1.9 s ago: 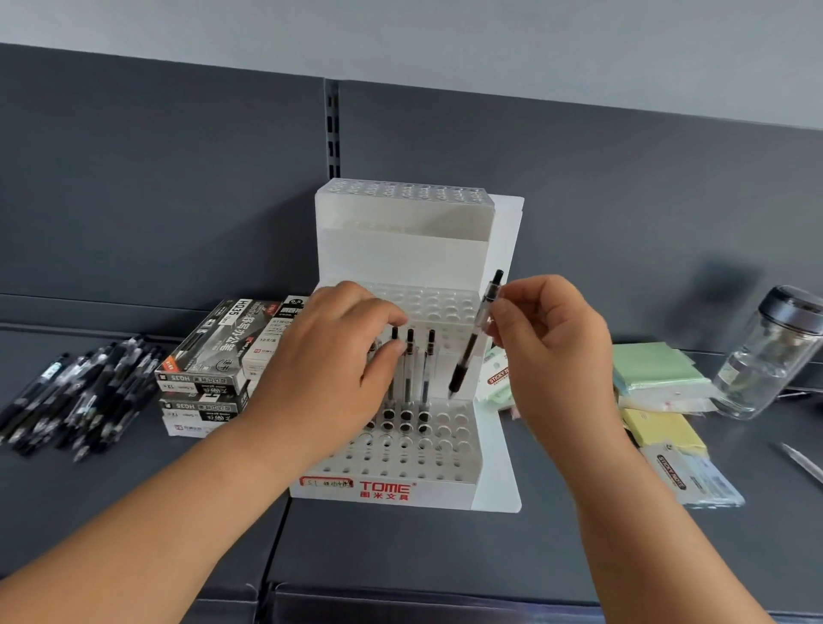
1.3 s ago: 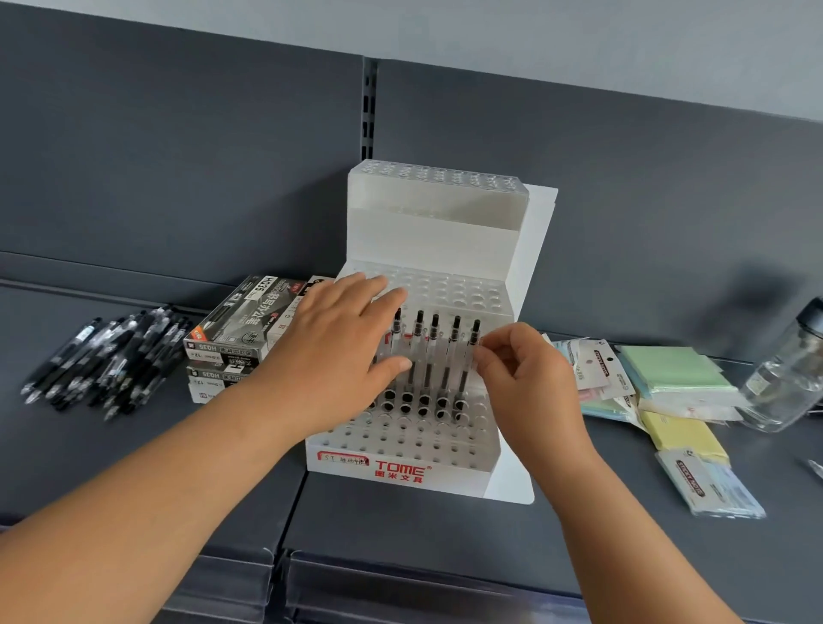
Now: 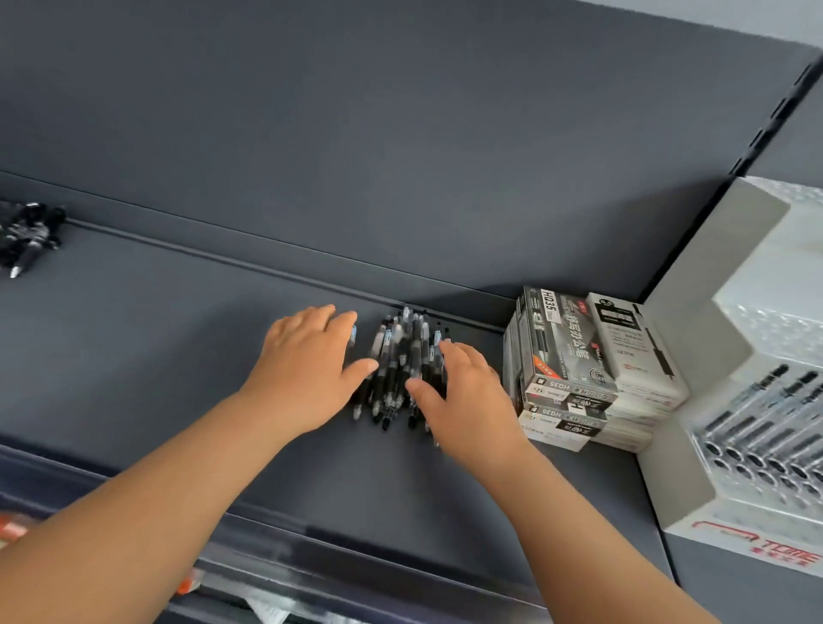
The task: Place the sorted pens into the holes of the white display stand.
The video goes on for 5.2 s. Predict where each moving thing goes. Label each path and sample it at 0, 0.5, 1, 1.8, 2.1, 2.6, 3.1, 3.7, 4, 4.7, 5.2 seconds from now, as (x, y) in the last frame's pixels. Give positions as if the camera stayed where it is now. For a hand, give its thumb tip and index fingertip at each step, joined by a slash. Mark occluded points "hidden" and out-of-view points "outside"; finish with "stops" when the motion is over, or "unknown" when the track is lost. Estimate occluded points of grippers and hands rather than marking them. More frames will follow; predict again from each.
bunch of clear and black pens: (399, 369) (399, 364) (398, 364) (407, 338) (462, 324) (635, 343) (779, 374) outside outside outside (736, 364)
left hand: (377, 351)/(354, 309) (397, 354)/(371, 313) (399, 361)/(363, 313) (399, 316)/(411, 300) (487, 298)/(484, 294) (676, 319)/(665, 306) outside outside outside outside (784, 327)/(773, 318)
right hand: (410, 375)/(441, 338) (403, 368)/(428, 337) (417, 368)/(429, 333) (439, 343)/(442, 299) (487, 323)/(500, 280) (678, 339)/(680, 317) outside outside outside outside outside

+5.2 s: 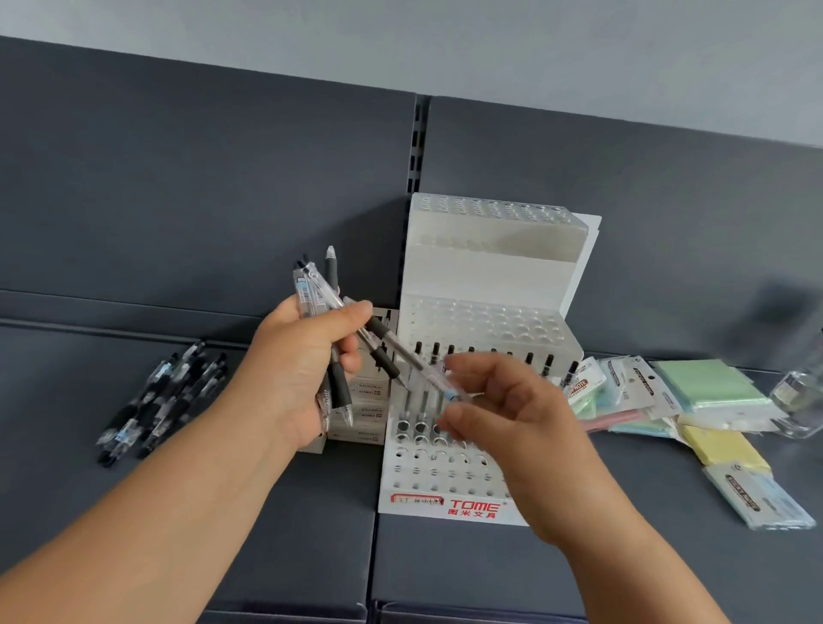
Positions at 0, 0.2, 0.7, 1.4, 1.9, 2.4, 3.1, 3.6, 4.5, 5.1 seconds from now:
bunch of clear and black pens: (332, 345) (335, 358) (327, 380) (300, 392) (312, 387) (339, 383) (324, 395) (333, 399) (338, 380) (367, 400)
clear pen with black grip: (411, 359) (429, 344) (441, 335) (413, 366) (402, 407) stops
clear pen with black grip: hidden hidden hidden hidden hidden (377, 389) (421, 405) stops
clear pen with black grip: hidden hidden hidden hidden hidden hidden (350, 378) (439, 364) (462, 364) (442, 407)
left hand: (375, 309)/(357, 303) (376, 320)/(364, 319) (372, 341)/(358, 345) (335, 379)/(333, 351) (351, 381)/(345, 348) (394, 387)/(383, 348) (364, 371)/(366, 369) (389, 378)/(393, 376) (386, 335)/(384, 357) (398, 367)/(404, 381)
right hand: (440, 411)/(438, 374) (456, 368)/(462, 348) (470, 334)/(471, 327) (423, 345)/(418, 350) (407, 380)/(412, 379) (397, 339)/(387, 338) (433, 377)/(428, 380) (486, 331)/(493, 331) (473, 349)/(466, 347) (451, 371)/(452, 373)

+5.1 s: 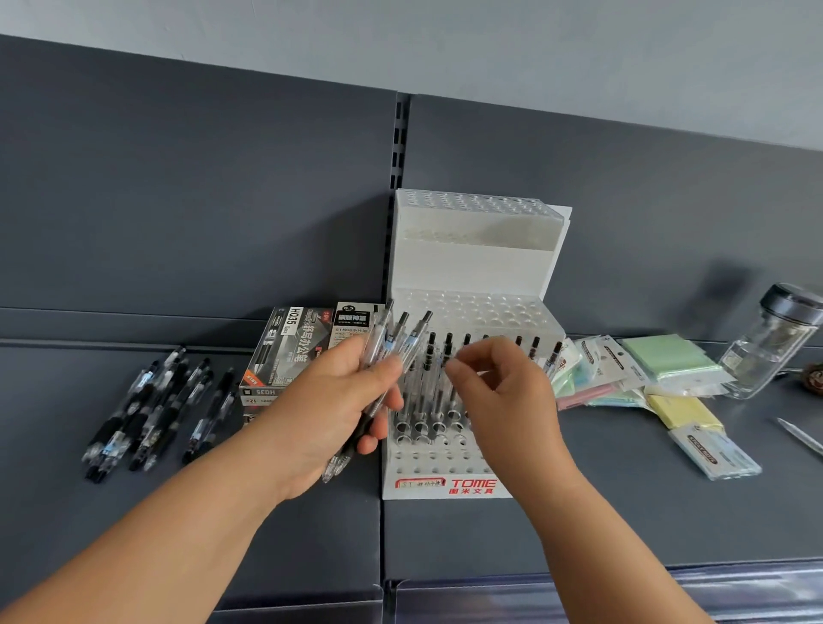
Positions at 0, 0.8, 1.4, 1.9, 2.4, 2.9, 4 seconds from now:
bunch of clear and black pens: (374, 390) (381, 366) (418, 356) hidden hidden hidden hidden
clear pen with black grip: hidden (478, 361) (464, 399) (464, 399) (464, 399) hidden hidden
clear pen with black grip: hidden hidden (437, 357) (515, 355) (479, 393) hidden (481, 399)
clear pen with black grip: hidden hidden hidden (405, 342) (415, 348) (484, 360) (502, 392)
left hand: (402, 356)/(408, 370) (402, 345)/(407, 358) (441, 361)/(444, 384) (419, 352)/(437, 363) (422, 355)/(438, 380) (480, 383)/(482, 372) (454, 378)/(438, 306)
right hand: (450, 358)/(451, 359) (493, 337)/(487, 335) (454, 335)/(455, 339) (528, 319)/(529, 308) (480, 360)/(487, 363) (502, 337)/(501, 341) (505, 362)/(509, 375)

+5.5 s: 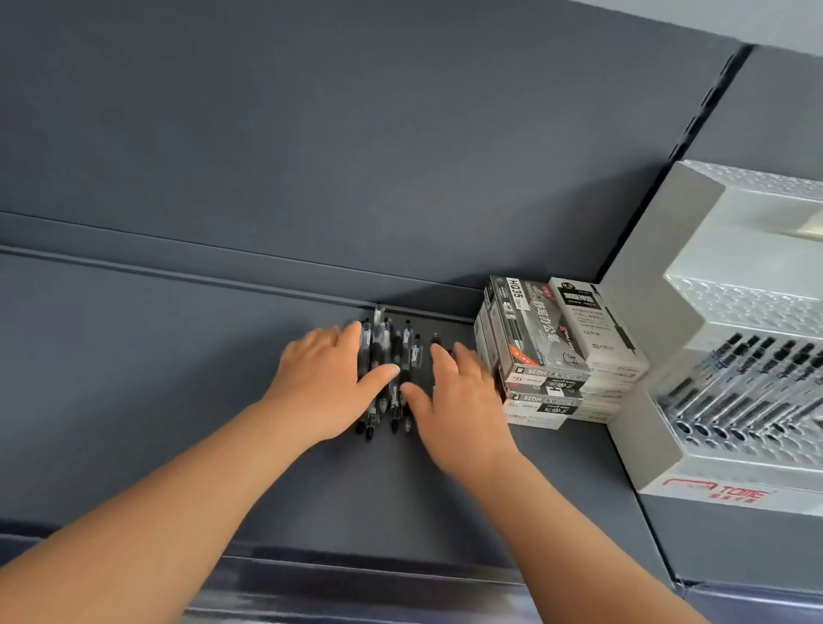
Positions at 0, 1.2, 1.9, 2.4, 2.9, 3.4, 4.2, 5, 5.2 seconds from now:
bunch of clear and black pens: (386, 376) (376, 371) (373, 321) (448, 303) (625, 298) (781, 341) (798, 354) outside outside
clear pen with black grip: hidden (432, 409) (452, 389) (548, 396) (721, 407) outside outside outside outside
clear pen with black grip: hidden hidden hidden (523, 360) (707, 353) outside outside outside outside
left hand: (395, 360)/(358, 322) (370, 359)/(361, 358) (404, 314)/(404, 286) (497, 293)/(478, 272) (648, 263)/(651, 280) (791, 318)/outside (801, 339)/(817, 341) outside outside
right hand: (405, 378)/(435, 340) (413, 378)/(420, 339) (429, 356)/(416, 311) (507, 364)/(502, 308) (683, 372)/(682, 327) (805, 396)/(814, 364) outside outside outside

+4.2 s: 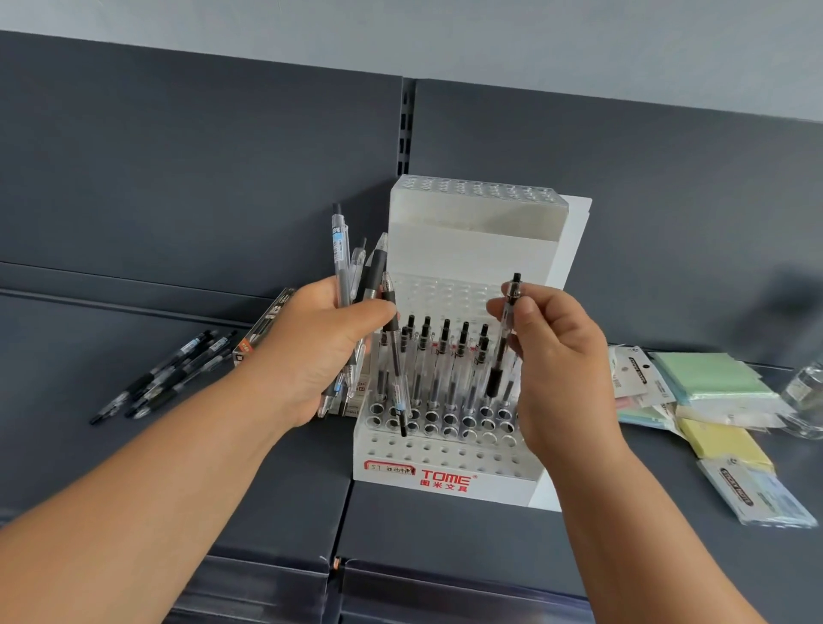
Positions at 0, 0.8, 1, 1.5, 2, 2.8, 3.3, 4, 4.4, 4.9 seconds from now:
bunch of clear and black pens: (355, 315) (389, 316) (390, 316) (390, 308) (443, 320) (441, 329) (456, 335) (468, 315) (484, 311) (458, 312)
clear pen with black grip: (504, 337) (505, 393) (503, 391) hidden hidden hidden hidden hidden hidden hidden
clear pen with black grip: (396, 356) (426, 360) (430, 361) (472, 330) (544, 349) (547, 356) (520, 382) hidden hidden hidden
clear pen with black grip: hidden hidden hidden hidden hidden hidden (474, 356) (551, 350) (563, 363) (559, 353)
left hand: (392, 307)/(389, 306) (427, 312)/(426, 312) (432, 313)/(433, 310) (437, 277)/(435, 272) (485, 326)/(485, 316) (484, 318)/(480, 325) (511, 350)/(502, 343) (514, 321)/(510, 328) (534, 298)/(525, 326) (504, 294)/(493, 322)
right hand: (517, 298)/(502, 290) (511, 365)/(501, 364) (507, 359)/(498, 353) (490, 372)/(486, 365) (581, 342)/(595, 343) (559, 331)/(563, 312) (529, 334)/(535, 336) (602, 339)/(633, 319) (556, 340)/(547, 339) (571, 336)/(573, 332)

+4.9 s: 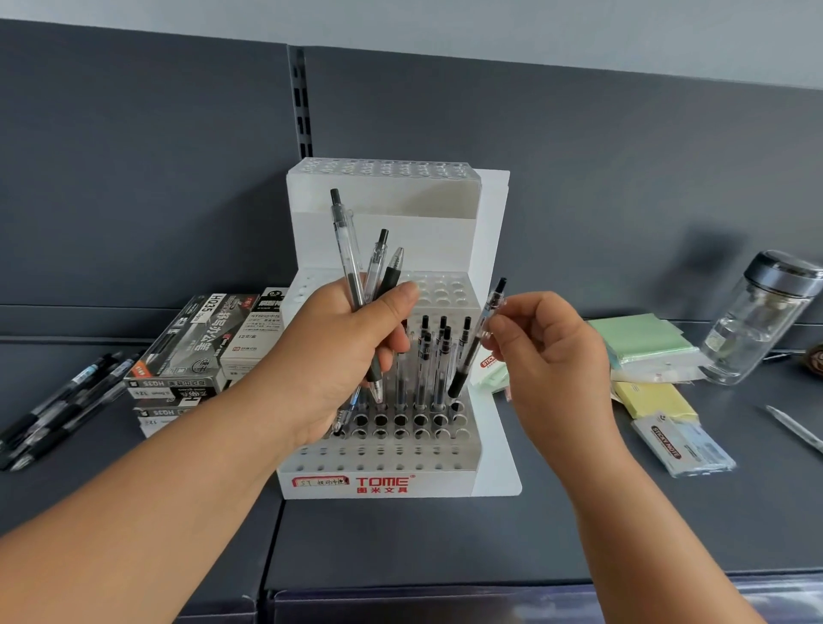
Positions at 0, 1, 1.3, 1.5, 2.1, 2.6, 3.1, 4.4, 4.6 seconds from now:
bunch of clear and black pens: (364, 306) (353, 328) (377, 339) (311, 335) (162, 312) (127, 365) (152, 375) hidden hidden
clear pen with black grip: (477, 338) (460, 380) hidden hidden hidden hidden hidden hidden hidden
clear pen with black grip: (370, 335) (359, 359) (386, 364) (355, 345) (183, 366) (247, 344) (264, 399) stops
clear pen with black grip: hidden hidden hidden hidden hidden hidden hidden (269, 356) (284, 395)
left hand: (412, 282)/(404, 313) (400, 301)/(391, 344) (444, 339)/(441, 372) (353, 340)/(362, 363) (209, 302)/(204, 327) (174, 324)/(168, 366) (180, 352)/(196, 366) (193, 344)/(201, 371) (201, 344)/(211, 368)
right hand: (490, 318)/(489, 315) (475, 344)/(477, 334) (405, 318)/(401, 320) (407, 296)/(406, 289) (209, 358)/(194, 341) (287, 319)/(276, 313) (297, 381)/(282, 380) (315, 312)/(306, 294) (306, 355)/(308, 348)

